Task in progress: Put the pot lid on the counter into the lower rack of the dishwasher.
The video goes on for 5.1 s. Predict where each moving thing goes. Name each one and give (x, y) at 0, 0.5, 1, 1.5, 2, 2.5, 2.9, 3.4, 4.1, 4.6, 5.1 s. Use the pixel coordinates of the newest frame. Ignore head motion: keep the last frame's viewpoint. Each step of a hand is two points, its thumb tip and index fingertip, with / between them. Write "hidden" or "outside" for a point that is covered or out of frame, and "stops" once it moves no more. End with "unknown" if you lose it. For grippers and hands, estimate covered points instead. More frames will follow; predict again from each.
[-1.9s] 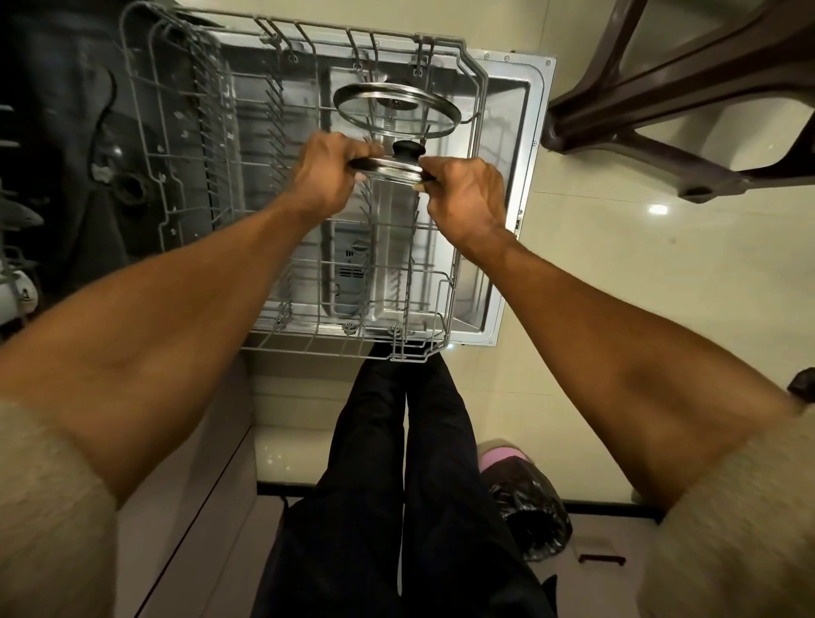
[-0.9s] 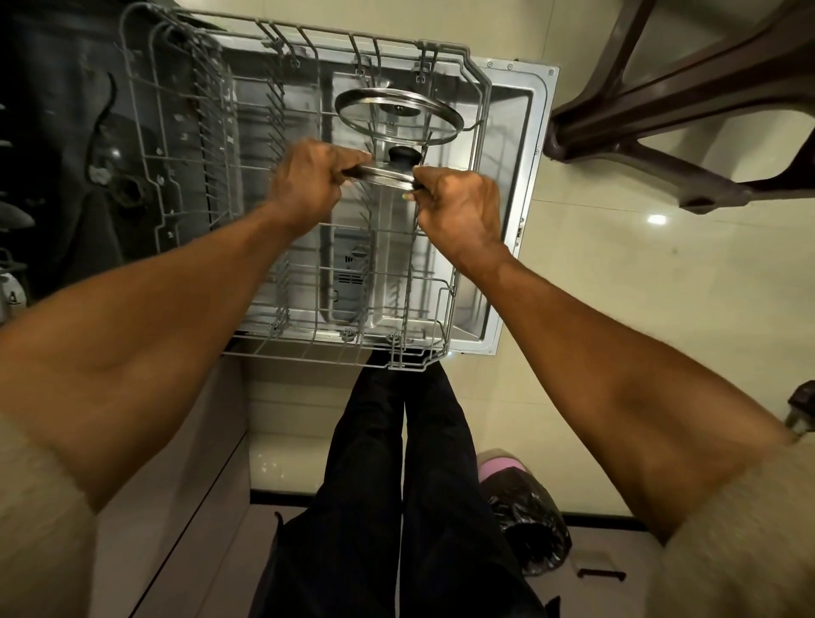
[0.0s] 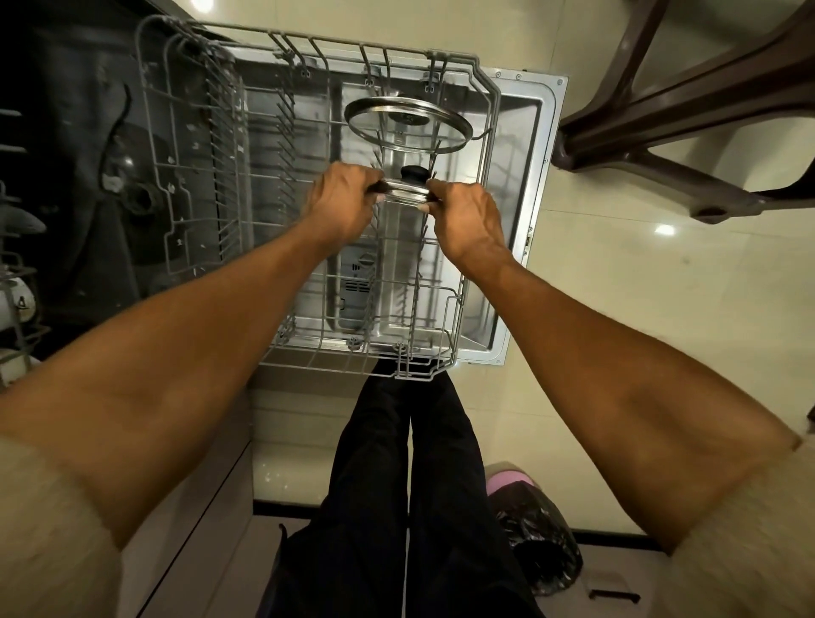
medium glass pot lid with black knob: (405, 191) (388, 188) (400, 194) stops
left hand: (370, 188)/(380, 179) (343, 187)/(356, 178) (351, 225)/(362, 190) (356, 291)/(358, 225) (315, 449)/(261, 386) outside outside outside outside outside outside
right hand: (440, 201)/(427, 189) (421, 186)/(408, 195) (437, 245)/(444, 182) (405, 299)/(402, 221) (312, 470)/(296, 387) outside outside outside outside outside outside

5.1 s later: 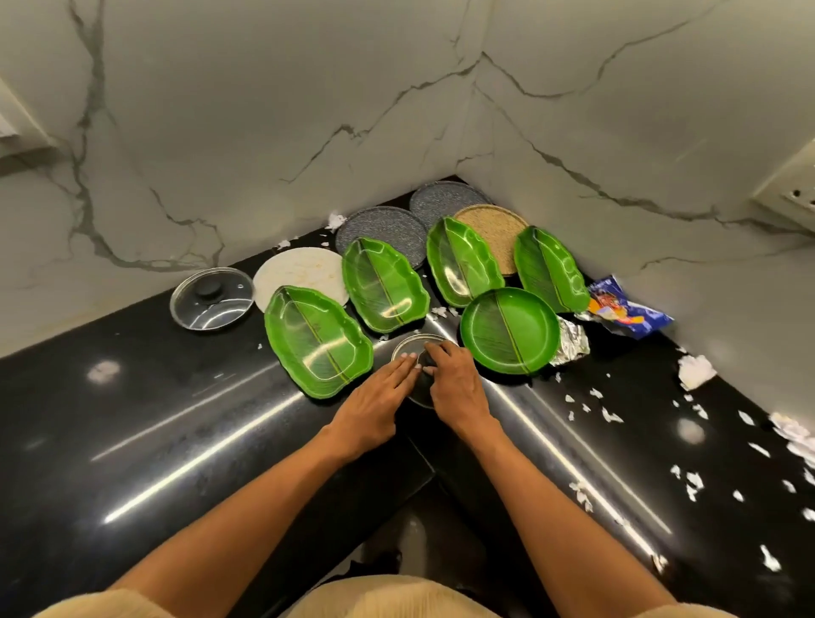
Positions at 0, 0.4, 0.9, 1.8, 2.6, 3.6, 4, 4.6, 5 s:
small steel-rimmed glass pot lid: (424, 367) (513, 450) outside outside outside outside outside outside outside
left hand: (388, 409)/(417, 361) (480, 431)/(512, 428) outside outside outside outside outside outside outside
right hand: (433, 375)/(427, 352) (519, 439)/(524, 423) outside outside outside outside outside outside outside

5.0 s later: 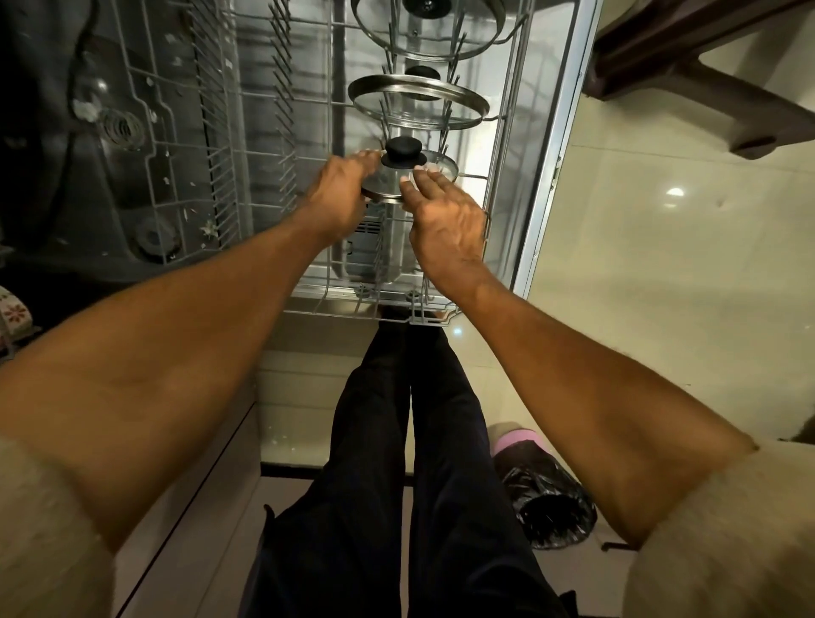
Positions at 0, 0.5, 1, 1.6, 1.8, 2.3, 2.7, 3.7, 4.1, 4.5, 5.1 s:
small steel-rimmed glass pot lid: (405, 175) (409, 160) (411, 149) (424, 165) (424, 162) (416, 152) (415, 161) stops
left hand: (360, 182)/(377, 154) (366, 173)/(376, 161) (364, 156)/(376, 146) (392, 177)/(395, 160) (395, 185)/(403, 143) (389, 213)/(372, 127) (360, 277)/(320, 196) outside outside outside outside
right hand: (423, 213)/(406, 166) (449, 204)/(470, 147) (452, 204)/(465, 159) (435, 203)/(468, 151) (429, 208)/(462, 154) (427, 217)/(461, 135) (384, 291)/(382, 193) outside outside outside outside

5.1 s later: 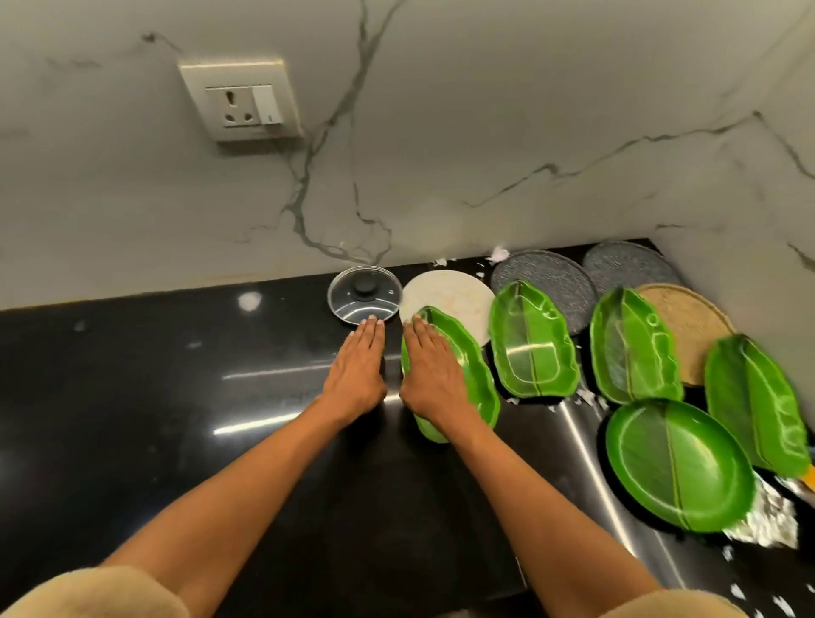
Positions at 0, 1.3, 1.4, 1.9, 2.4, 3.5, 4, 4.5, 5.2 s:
smallest glass pot lid with black knob: (365, 294) (351, 364) (362, 380) (433, 482) outside outside outside outside outside
left hand: (376, 371)/(375, 318) (314, 377)/(331, 351) (328, 386)/(344, 366) (398, 460)/(417, 458) outside unknown
right hand: (407, 371)/(411, 316) (357, 353)/(356, 333) (371, 368)/(370, 349) (425, 531)/(445, 482) outside unknown

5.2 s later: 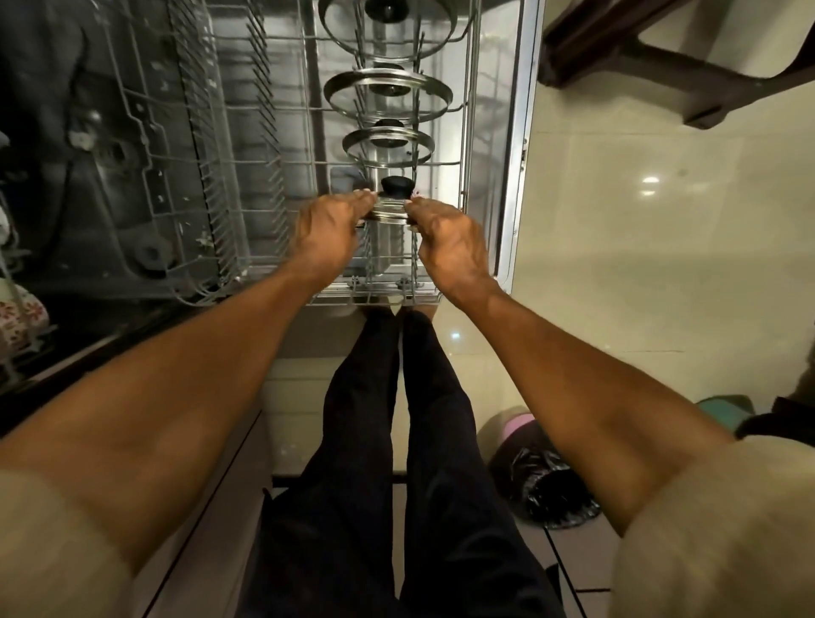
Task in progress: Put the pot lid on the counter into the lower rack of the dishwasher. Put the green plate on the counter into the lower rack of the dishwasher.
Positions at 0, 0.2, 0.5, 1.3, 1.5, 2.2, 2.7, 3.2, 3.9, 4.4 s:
smallest glass pot lid with black knob: (391, 208) (389, 197) (388, 194) (378, 193) (381, 194) (386, 179) (389, 185) stops
left hand: (345, 231)/(367, 186) (341, 223)/(365, 177) (342, 214)/(366, 174) (334, 194)/(354, 179) (336, 210)/(355, 189) (357, 241)/(355, 171) (346, 278)/(307, 206) (137, 491)/outside outside outside
right hand: (430, 231)/(409, 202) (429, 225)/(410, 194) (427, 220)/(407, 189) (415, 194)/(396, 192) (419, 198)/(395, 187) (404, 225)/(414, 166) (374, 271)/(359, 189) (152, 483)/(45, 423) outside outside

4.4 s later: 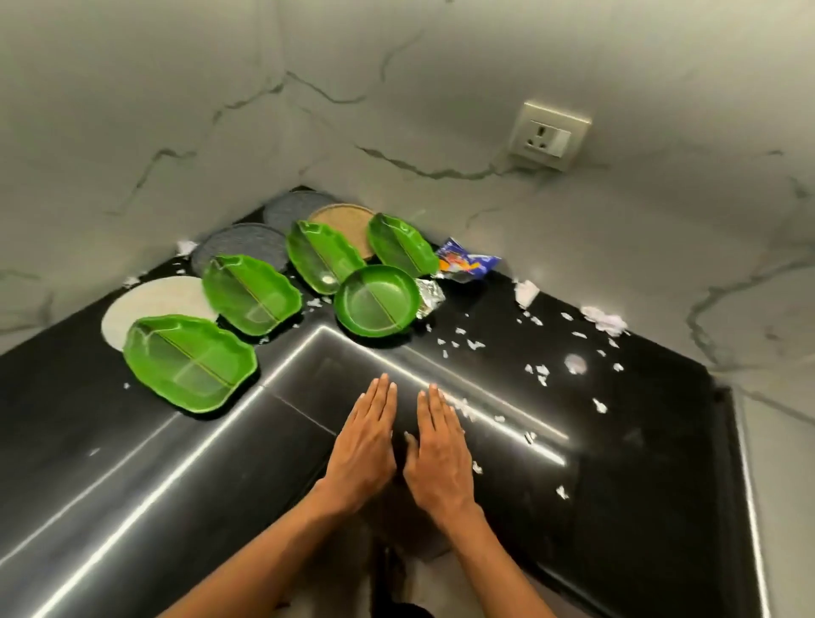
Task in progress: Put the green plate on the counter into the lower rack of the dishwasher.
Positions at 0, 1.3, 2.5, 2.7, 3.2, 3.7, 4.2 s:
green leaf-shaped plate: (190, 362) (192, 353) (222, 354) (243, 363) (355, 426) outside outside
left hand: (386, 432)/(388, 386) (180, 415)/(180, 369) (198, 377)/(217, 369) (201, 393)/(218, 378) (307, 428)/(327, 429) outside outside
right hand: (409, 437)/(426, 393) (199, 393)/(187, 363) (266, 388)/(242, 374) (287, 394)/(263, 381) (393, 481)/(375, 461) outside outside

